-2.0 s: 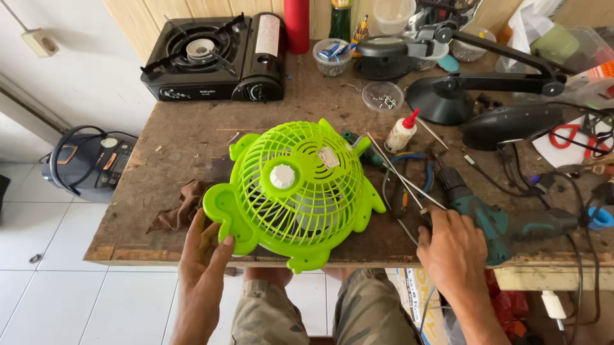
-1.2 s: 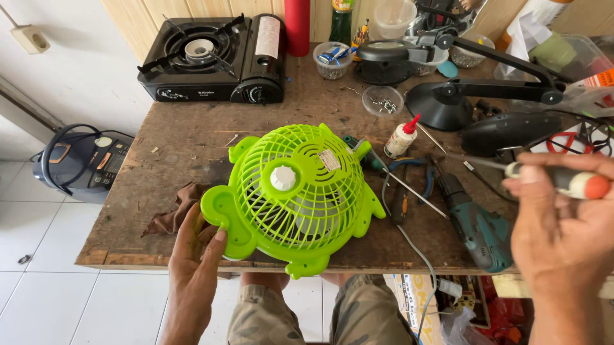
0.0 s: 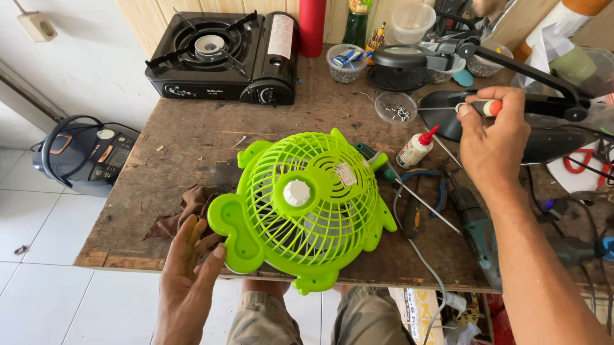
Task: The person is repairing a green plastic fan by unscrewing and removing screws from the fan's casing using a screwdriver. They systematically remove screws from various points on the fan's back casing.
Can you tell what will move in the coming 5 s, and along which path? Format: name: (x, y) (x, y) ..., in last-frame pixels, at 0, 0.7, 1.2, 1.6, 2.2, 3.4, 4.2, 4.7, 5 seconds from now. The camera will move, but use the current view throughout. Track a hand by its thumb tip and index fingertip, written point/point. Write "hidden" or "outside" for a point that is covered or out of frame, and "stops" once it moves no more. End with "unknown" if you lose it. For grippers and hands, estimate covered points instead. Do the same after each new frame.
long screwdriver with grey, cream and orange handle: (462, 109) (457, 106) (441, 107) (467, 101) (473, 140) (511, 167) (463, 158) (450, 167) (356, 229)
small metal screw: hidden hidden hidden (388, 98) (244, 150) (276, 212) (243, 226) (243, 248) (226, 271)
left hand: (219, 251)/(194, 218) (218, 253)/(193, 219) (217, 253)/(191, 218) (200, 248)/(176, 216) (219, 184)/(225, 151) (266, 210)/(271, 197) (241, 224)/(247, 211) (203, 243)/(187, 213) (250, 270)/(230, 237)
right hand: (467, 108)/(482, 96) (461, 106)/(475, 93) (442, 108)/(454, 94) (480, 102)/(499, 88) (550, 136)/(535, 112) (443, 176)/(421, 162) (368, 182)/(361, 174) (332, 208)/(328, 203) (285, 257)/(283, 249)

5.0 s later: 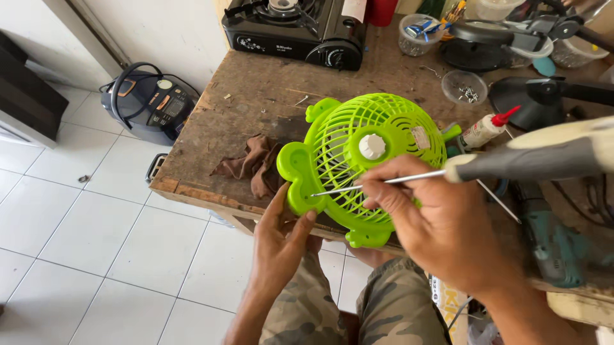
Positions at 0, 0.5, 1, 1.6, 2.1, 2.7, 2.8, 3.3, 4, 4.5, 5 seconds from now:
green plastic fan: (369, 165) (369, 166) (367, 163) (368, 163) (348, 150) (339, 160) (337, 157) (366, 156) (346, 152) (355, 146) (362, 151)
long screwdriver with grey, cream and orange handle: (451, 172) (404, 179) (364, 185) (351, 197) (328, 191) (331, 193) (340, 179) (352, 187) (332, 182) (345, 176) (360, 185)
small metal screw: (313, 196) (303, 201) (301, 206) hidden hidden hidden hidden hidden hidden hidden hidden
left hand: (313, 212)/(293, 182) (310, 220)/(291, 187) (307, 222)/(289, 191) (300, 209)/(305, 200) (305, 208)/(302, 200) (313, 214)/(280, 185) stops
right hand: (371, 191)/(368, 185) (346, 195)/(343, 192) (318, 203)/(332, 196) (290, 206)/(332, 209) (343, 204)/(377, 156) (342, 204)/(321, 132) (316, 187)/(341, 127) (332, 198)/(380, 171) (342, 194)/(363, 152) (324, 194)/(367, 160) (321, 193)/(363, 168)

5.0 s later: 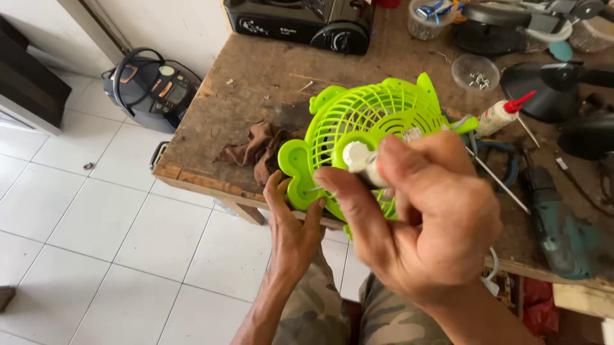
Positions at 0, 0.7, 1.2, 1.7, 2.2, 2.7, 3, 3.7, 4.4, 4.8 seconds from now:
green plastic fan: (369, 139) (350, 135) (366, 134) (332, 149) (332, 140) (363, 129) (367, 139) (394, 135) (380, 154) (381, 155)
long screwdriver with grey, cream and orange handle: (369, 171) (342, 165) (355, 168) (339, 162) (338, 162) (349, 170) (338, 157) (342, 155) outside outside
left hand: (318, 202)/(284, 173) (317, 201)/(284, 172) (317, 202)/(283, 172) (319, 202)/(283, 171) (318, 201)/(283, 171) (318, 202)/(282, 171) (318, 202)/(280, 169) (320, 202)/(279, 170) (317, 200)/(295, 179) (313, 198)/(296, 179)
right hand: (329, 179)/(374, 153) (324, 191)/(374, 150) (334, 177)/(378, 150) (346, 173)/(365, 141) (329, 182)/(356, 139) (355, 180)/(386, 147) (353, 165)/(375, 124) (341, 175)/(352, 136) outside outside

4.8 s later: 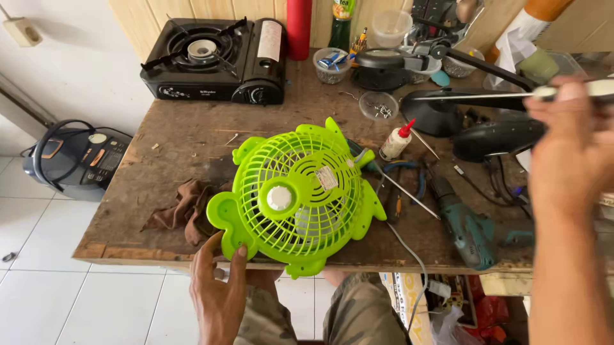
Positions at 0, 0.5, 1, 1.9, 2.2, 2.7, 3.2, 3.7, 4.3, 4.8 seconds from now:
green plastic fan: (299, 196) (301, 195) (300, 196) (300, 196) (300, 196) (300, 196) (300, 196) (300, 196) (302, 197) (312, 199)
long screwdriver with grey, cream and orange handle: (537, 94) (434, 105) (449, 94) (418, 166) (479, 197) (486, 252) (474, 256) (456, 261) (382, 212) (269, 201)
small metal screw: hidden hidden (369, 95) (224, 194) (268, 222) (281, 252) (279, 249) (266, 243) (227, 220) (207, 233)
left hand: (240, 251)/(223, 234) (239, 250)/(219, 231) (228, 245)/(212, 226) (221, 197)/(228, 192) (268, 226)/(271, 224) (276, 247)/(278, 247) (276, 248)/(280, 248) (279, 253)/(287, 238) (238, 227)/(220, 199) (242, 240)/(217, 212)
right hand: (574, 86)/(552, 85) (442, 102)/(457, 90) (467, 87)/(492, 78) (468, 163)/(473, 134) (363, 212)/(360, 202) (374, 256)/(370, 247) (365, 256)/(362, 246) (357, 257)/(354, 245) (284, 218)/(277, 211) (225, 223)/(230, 223)

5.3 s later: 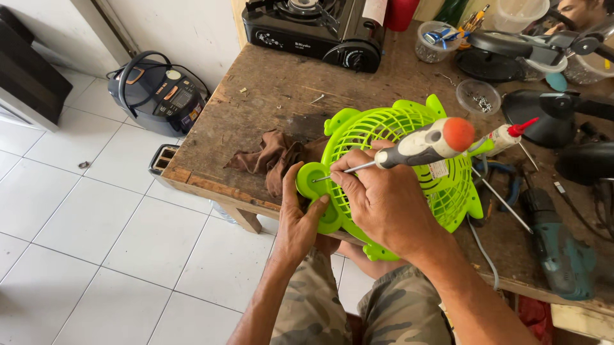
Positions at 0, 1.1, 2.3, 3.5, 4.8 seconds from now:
green plastic fan: (398, 174) (413, 174) (373, 167) (435, 163) (385, 172)
long screwdriver with grey, cream and orange handle: (382, 159) (334, 150) (354, 114) hidden (366, 122)
left hand: (324, 198)/(304, 165) (314, 181)/(323, 169) (321, 191)/(311, 165) (338, 186)/(308, 154) (322, 190)/(312, 170)
right hand: (335, 174)/(336, 174) (304, 170)/(332, 166) (316, 126)/(363, 71) (306, 120)/(325, 83) (333, 130)/(375, 106)

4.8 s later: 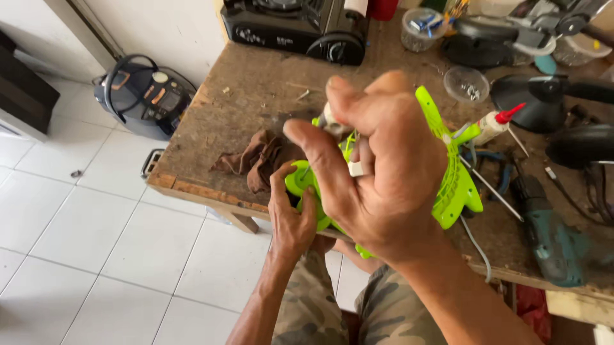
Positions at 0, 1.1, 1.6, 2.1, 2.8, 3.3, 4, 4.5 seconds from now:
long screwdriver with grey, cream and orange handle: (329, 121) (325, 116) (335, 113) (345, 119) (345, 113) (338, 112) (351, 122) (327, 104)
right hand: (296, 131)/(336, 104) (320, 123)/(332, 93) (326, 121)/(349, 84) (315, 126)/(356, 101) (315, 121)/(355, 100) (337, 117)/(351, 92) (329, 128)/(370, 115) (325, 121)/(338, 75)

